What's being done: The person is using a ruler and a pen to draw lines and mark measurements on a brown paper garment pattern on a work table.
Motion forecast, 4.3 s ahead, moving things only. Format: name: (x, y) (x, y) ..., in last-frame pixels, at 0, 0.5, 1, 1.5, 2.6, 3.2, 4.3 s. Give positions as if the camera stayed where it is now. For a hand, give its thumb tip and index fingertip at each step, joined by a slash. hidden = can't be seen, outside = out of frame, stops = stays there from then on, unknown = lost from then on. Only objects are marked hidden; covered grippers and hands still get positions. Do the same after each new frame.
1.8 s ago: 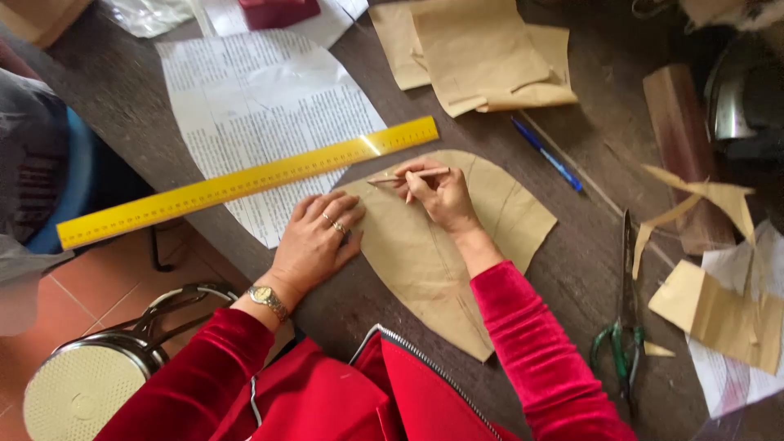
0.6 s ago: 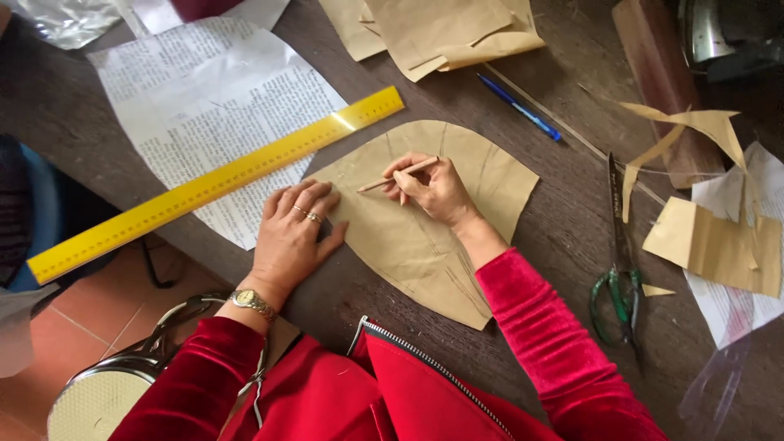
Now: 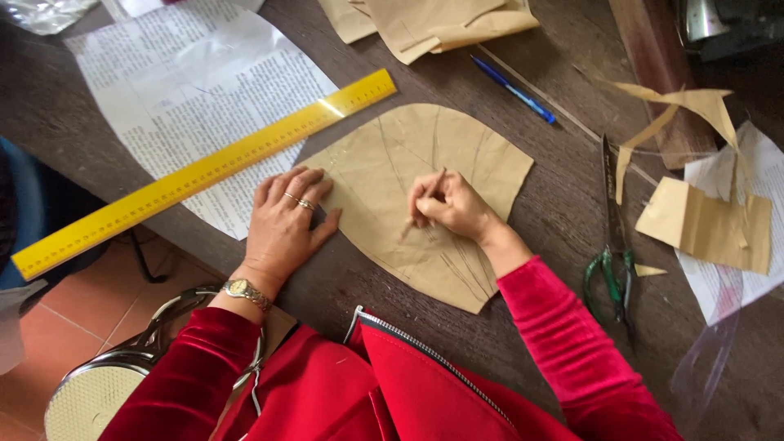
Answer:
yellow ruler: (208, 172) (208, 172) (208, 172) (208, 172) (208, 172) (211, 175) (351, 220)
brown paper pattern piece with drawn lines: (419, 202) (418, 198) (418, 195) (416, 196) (419, 198) (430, 173) (439, 165)
wooden pencil: (423, 205) (451, 231) (467, 248) (472, 250) (500, 278) (570, 202) (526, 229)
left hand: (340, 209)/(331, 183) (340, 209)/(331, 183) (341, 209)/(330, 185) (340, 209)/(329, 186) (340, 212)/(331, 186) (247, 178)/(221, 146) (337, 230)/(336, 190)
right hand: (412, 204)/(408, 215) (440, 234)/(437, 243) (458, 248)/(454, 258) (463, 256)/(460, 266) (486, 275)/(486, 286) (568, 199)/(556, 186) (505, 259)/(506, 226)

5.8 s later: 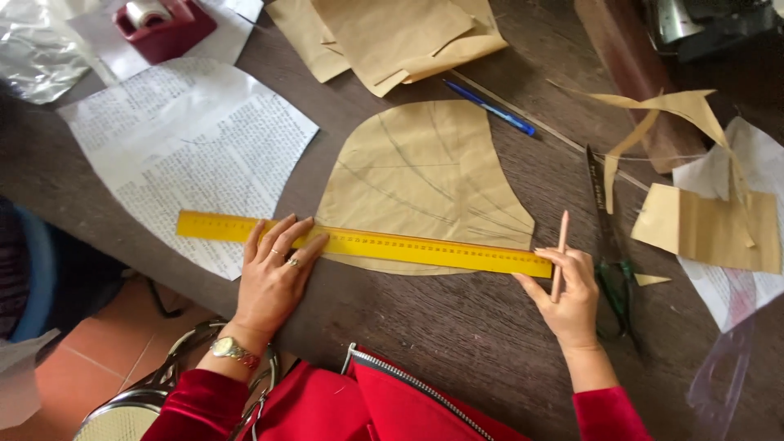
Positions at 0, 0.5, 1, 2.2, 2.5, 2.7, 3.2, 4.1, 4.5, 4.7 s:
yellow ruler: (365, 245) (363, 239) (360, 234) (366, 236) (354, 237) (356, 235) (349, 235) (346, 237) (355, 241) (359, 241)
wooden pencil: (560, 256) (559, 256) (562, 256) (574, 209) (511, 103) (503, 81) (491, 93) (512, 36) stops
blue ballpoint pen: (490, 108) (490, 108) (490, 108) (490, 108) (490, 108) (490, 108) (490, 108) (434, 124) (357, 197) (350, 199)
left hand: (317, 252)/(326, 238) (307, 244)/(323, 223) (309, 244)/(327, 224) (344, 264)/(340, 232) (367, 280)/(360, 232) (378, 281)/(357, 230) (396, 312)/(400, 248) (400, 321)/(406, 252) (408, 328)/(413, 251) (410, 331)/(414, 253)
right hand: (518, 273)/(539, 256) (518, 274)/(540, 257) (518, 272)/(540, 256) (545, 212)/(553, 204) (499, 118)/(497, 109) (510, 84)/(509, 76) (491, 111)/(485, 78) (420, 131)/(407, 122) (338, 200)/(332, 199) (332, 203)/(325, 203)

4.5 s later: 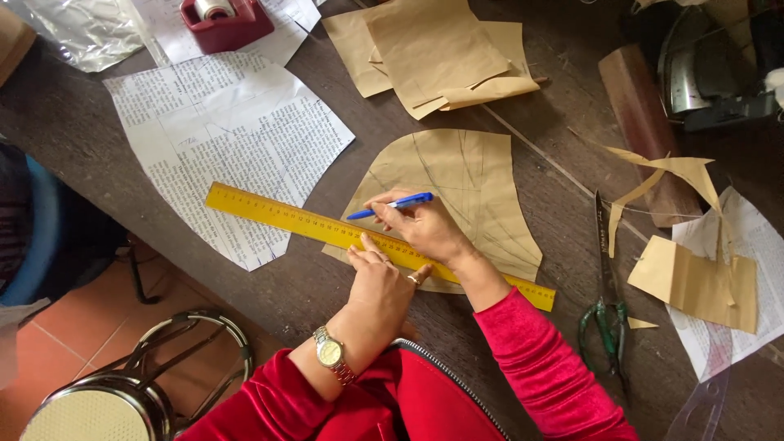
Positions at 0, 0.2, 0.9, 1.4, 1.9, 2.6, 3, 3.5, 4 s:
blue ballpoint pen: (391, 206) (384, 207) (560, 257) (591, 264) (565, 286) (564, 291) stops
left hand: (416, 340)/(428, 265) (417, 343)/(429, 267) (416, 340)/(428, 267) (417, 334)/(427, 265) (402, 297)/(401, 261) (349, 246)/(348, 226) stops
right hand: (374, 207)/(366, 204) (367, 209)/(359, 207) (542, 257)/(535, 264) (569, 258)/(556, 264) (534, 300)/(549, 277) (528, 301)/(549, 281) stops

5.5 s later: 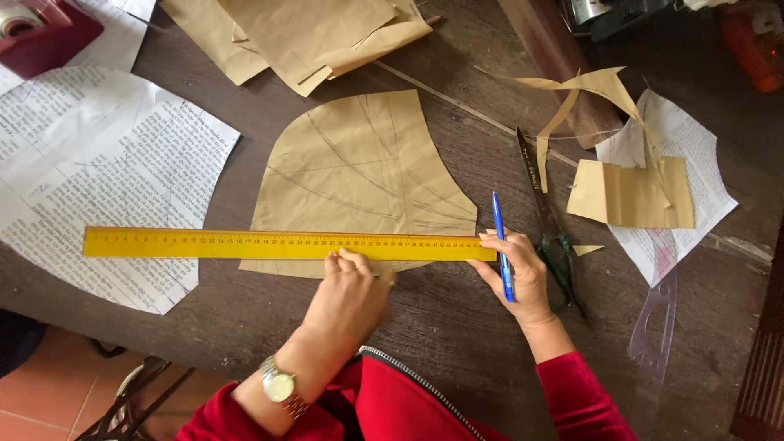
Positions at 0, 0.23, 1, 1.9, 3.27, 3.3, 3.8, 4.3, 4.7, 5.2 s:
yellow ruler: (293, 245) (293, 245) (295, 244) (283, 243) (358, 196) (358, 200) (327, 221) (325, 194) (328, 185) (331, 186)
brown paper pattern piece with drawn lines: (360, 190) (360, 190) (360, 190) (360, 190) (344, 217) (342, 222) (313, 251) (311, 239) (317, 238) (317, 238)
blue ballpoint pen: (502, 246) (502, 246) (343, 208) (490, 217) (470, 242) (470, 244) (442, 228) (457, 215) (467, 204) (467, 205)
left hand: (384, 286)/(372, 273) (404, 313)/(405, 263) (394, 278)/(369, 263) (407, 314)/(424, 242) (317, 274)/(308, 252) (314, 282)/(305, 260) (259, 237)/(233, 206) (255, 206)/(247, 169) (262, 205)/(255, 170) (260, 206)/(253, 170)
right hand: (470, 258)/(482, 244) (469, 257)/(481, 243) (330, 212)/(314, 208) (473, 221)/(466, 222) (437, 263)/(449, 235) (438, 265)/(450, 236) (421, 256)/(422, 226) (429, 235)/(437, 211) (443, 217)/(449, 195) (442, 218)/(447, 198)

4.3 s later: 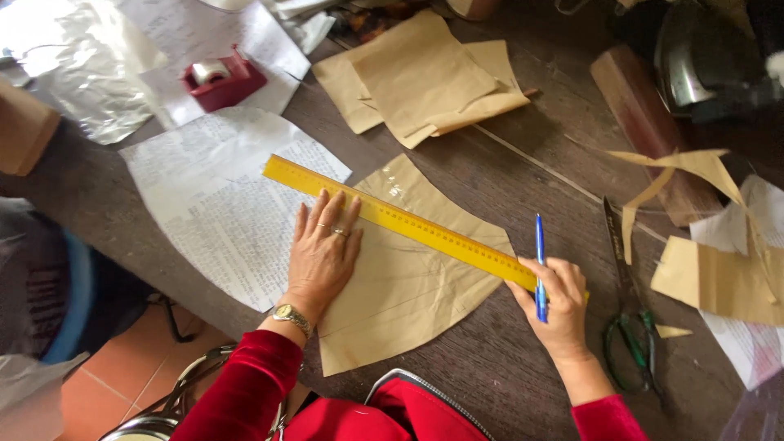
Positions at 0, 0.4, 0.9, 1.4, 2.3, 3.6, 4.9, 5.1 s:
blue ballpoint pen: (540, 268) (553, 260) (553, 261) (551, 261) (552, 262) (555, 262) (554, 255) (555, 254)
left hand: (360, 231)/(361, 199) (366, 231)/(367, 201) (364, 231)/(366, 200) (361, 232)/(363, 200) (363, 233)/(365, 199) (365, 234)/(367, 200) (423, 279)/(420, 216) (424, 284)/(424, 218)
right hand: (509, 284)/(521, 261) (526, 268)/(535, 249) (524, 269)/(533, 251) (522, 270)/(530, 253) (523, 269)/(532, 254) (530, 270)/(535, 252) (527, 264)/(534, 248) (528, 261)/(534, 246)

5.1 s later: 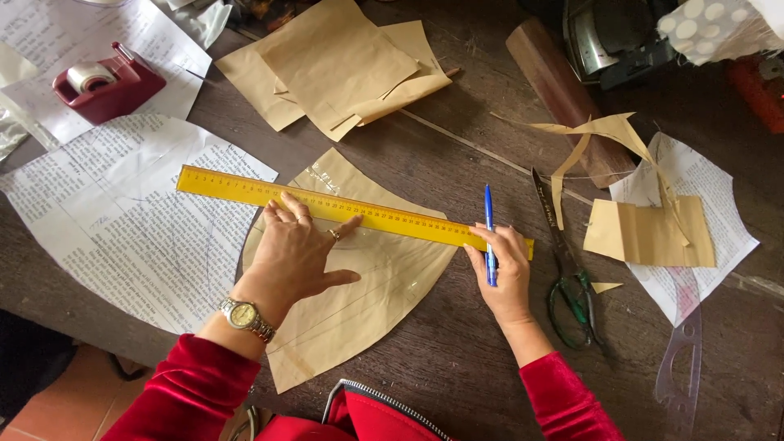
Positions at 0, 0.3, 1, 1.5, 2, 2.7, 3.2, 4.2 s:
yellow ruler: (356, 214) (358, 216) (349, 217) (352, 217) (354, 204) (359, 252) (357, 243) (350, 237)
blue ballpoint pen: (490, 235) (449, 203) (371, 186) (479, 227) (470, 226) (467, 251) (473, 240) (479, 236)
left hand: (365, 286)/(357, 217) (359, 291)/(361, 220) (358, 293)/(356, 220) (356, 292)/(357, 219) (337, 290)/(337, 256) (316, 276)/(296, 253) (315, 272)/(296, 233) (319, 271)/(301, 231)
right hand: (467, 246)/(470, 231) (435, 202)/(428, 189) (349, 185)/(347, 197) (464, 254)/(458, 226) (468, 258)/(446, 224) (458, 277)/(447, 257) (450, 264)/(450, 242) (457, 253)/(459, 240)

